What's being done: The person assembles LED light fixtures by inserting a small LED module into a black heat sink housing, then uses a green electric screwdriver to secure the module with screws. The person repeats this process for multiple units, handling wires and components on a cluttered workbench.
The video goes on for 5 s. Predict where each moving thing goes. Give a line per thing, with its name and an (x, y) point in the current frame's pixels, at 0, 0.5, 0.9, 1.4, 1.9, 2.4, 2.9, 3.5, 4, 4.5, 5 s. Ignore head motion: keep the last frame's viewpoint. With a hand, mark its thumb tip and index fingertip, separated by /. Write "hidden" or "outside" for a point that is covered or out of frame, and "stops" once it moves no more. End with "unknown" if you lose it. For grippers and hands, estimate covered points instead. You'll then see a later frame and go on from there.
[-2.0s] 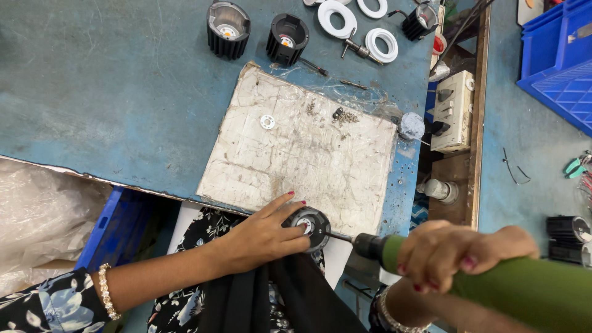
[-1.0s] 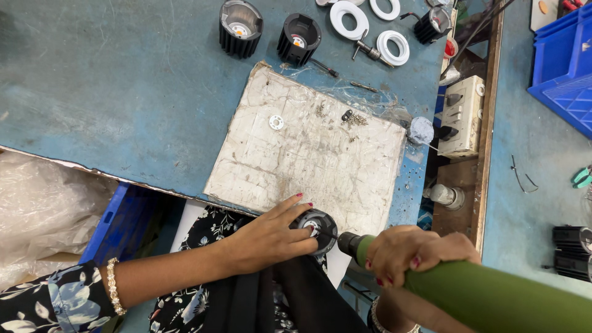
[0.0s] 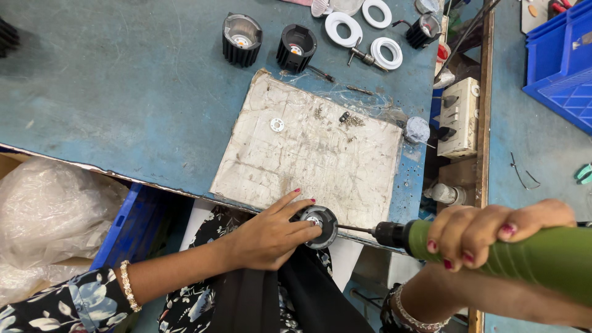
green electric screwdriver: (513, 253) (520, 251) (535, 251) (541, 246) (542, 244) (548, 247) (553, 244) (570, 284) (546, 298) (539, 289) (541, 271)
black finned heat sink housing: (316, 227) (318, 227) (322, 201) (325, 190) stops
left hand: (295, 246)/(318, 232) (309, 250)/(323, 226) (312, 223)/(337, 167) (334, 142)/(345, 137) (350, 147)/(344, 142) (349, 144)/(347, 141) (352, 144)/(352, 142) (318, 213)/(319, 217) (314, 226)/(317, 228) (314, 224)/(316, 229) (310, 214)/(309, 204)
right hand: outside/(510, 236) outside/(527, 236) outside/(542, 241) outside/(529, 238) outside/(502, 237) outside/(495, 242) (591, 296)/(486, 237) outside/(559, 275) outside/(536, 282) outside/(527, 278) outside/(535, 266)

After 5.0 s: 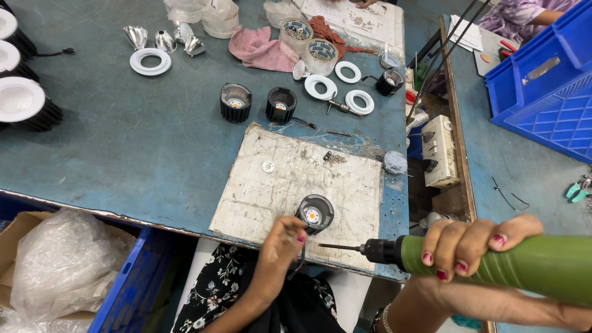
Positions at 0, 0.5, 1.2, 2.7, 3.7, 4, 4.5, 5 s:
green electric screwdriver: (504, 261) (510, 252) (478, 237) (470, 221) (410, 186) (407, 179) (395, 182) (464, 180)
black finned heat sink housing: (314, 214) (315, 219) (316, 237) stops
left hand: (304, 236)/(304, 229) (325, 241)/(308, 196) (311, 264)/(312, 242) (311, 262)/(312, 239) (310, 257)/(314, 235) (308, 257)/(314, 235) (308, 257)/(315, 235) (312, 260)/(316, 232)
right hand: outside/(493, 254) outside/(499, 245) (568, 297)/(463, 237) (515, 276)/(426, 220) (427, 231)/(358, 200) (429, 219)/(358, 194) (334, 194)/(348, 192) (394, 191)/(400, 188)

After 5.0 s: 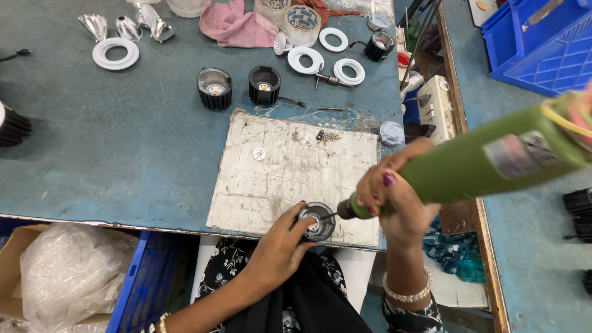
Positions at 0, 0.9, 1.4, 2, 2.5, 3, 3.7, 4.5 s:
green electric screwdriver: (467, 165) (408, 177) (377, 204) (459, 170) (410, 143) stops
left hand: (311, 246)/(312, 218) (321, 246)/(299, 203) (322, 242)/(298, 205) (319, 242)/(303, 199) (315, 222)/(296, 224) (312, 249)/(300, 194) (310, 243)/(311, 187) (313, 238)/(306, 185)
right hand: (389, 176)/(395, 171) (374, 188)/(381, 183) (358, 200)/(368, 193) (431, 150)/(439, 151) (333, 249)/(358, 201) (328, 233)/(329, 199) (329, 211)/(331, 205) (331, 206)/(327, 199)

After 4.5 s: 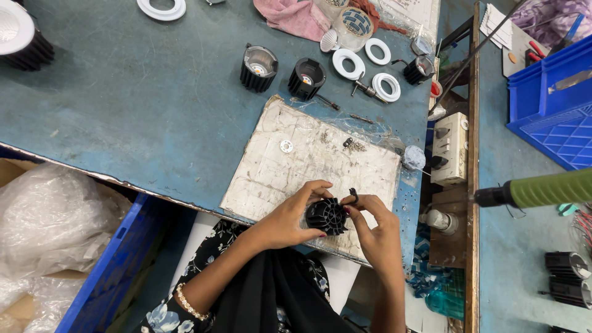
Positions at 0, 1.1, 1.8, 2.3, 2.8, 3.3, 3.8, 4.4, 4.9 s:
left hand: (324, 236)/(330, 184) (325, 237)/(332, 187) (323, 235)/(333, 190) (324, 236)/(343, 203) (316, 231)/(340, 206) (325, 233)/(343, 203) (327, 234)/(343, 204) (329, 235)/(340, 212) (330, 240)/(341, 214)
right hand: (349, 209)/(347, 202) (354, 212)/(350, 203) (345, 212)/(348, 206) (342, 222)/(342, 213) (319, 240)/(323, 235) (322, 243)/(321, 237) (344, 233)/(339, 213) (350, 232)/(341, 219) (351, 147)/(347, 137)

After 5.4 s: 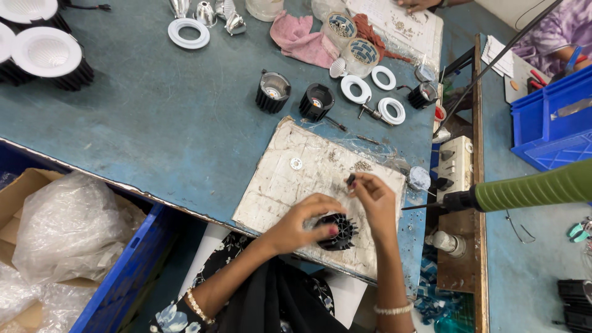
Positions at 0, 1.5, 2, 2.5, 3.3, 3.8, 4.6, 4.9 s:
small black cable clip: (352, 179) (332, 188) (371, 213) (358, 226) (351, 229) (346, 227) (348, 232) hidden
left hand: (336, 233)/(343, 214) (325, 188)/(328, 186) (340, 251)/(354, 226) (339, 245)/(344, 236) (340, 250)/(337, 242) (323, 241)/(335, 237) (342, 235)/(346, 227) (341, 233)/(342, 229)
right hand: (355, 184)/(352, 175) (339, 197)/(337, 184) (373, 214)/(370, 205) (363, 231)/(361, 224) (352, 236)/(355, 230) (351, 239)/(350, 231) (356, 243)/(354, 236) (382, 181)/(380, 173)

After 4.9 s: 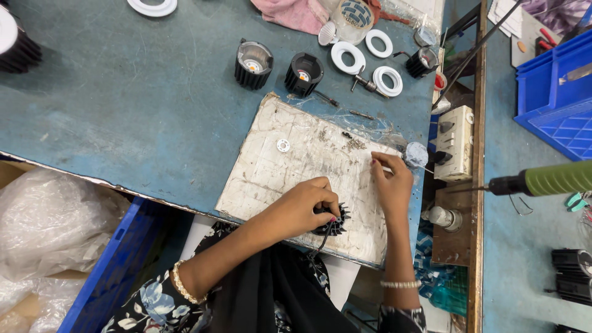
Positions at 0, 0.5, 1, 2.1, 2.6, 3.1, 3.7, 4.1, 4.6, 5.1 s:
green electric screwdriver: (550, 179) (550, 179) (550, 179) (550, 179) outside outside (562, 252) (552, 244) (578, 244) outside
left hand: (331, 219)/(332, 214) (330, 221)/(332, 215) (328, 221)/(329, 217) (333, 221)/(332, 215) (332, 220)/(330, 214) (333, 219)/(333, 210) (331, 216)/(331, 210) (333, 218)/(332, 211) (337, 220)/(336, 211) (336, 217)/(346, 207)
right hand: (376, 162)/(374, 153) (362, 152)/(367, 150) (371, 190)/(370, 180) (416, 204)/(419, 200) outside outside/(486, 213) (564, 287)/(441, 205) (562, 280)/(441, 204) outside/(468, 211) outside/(476, 206)

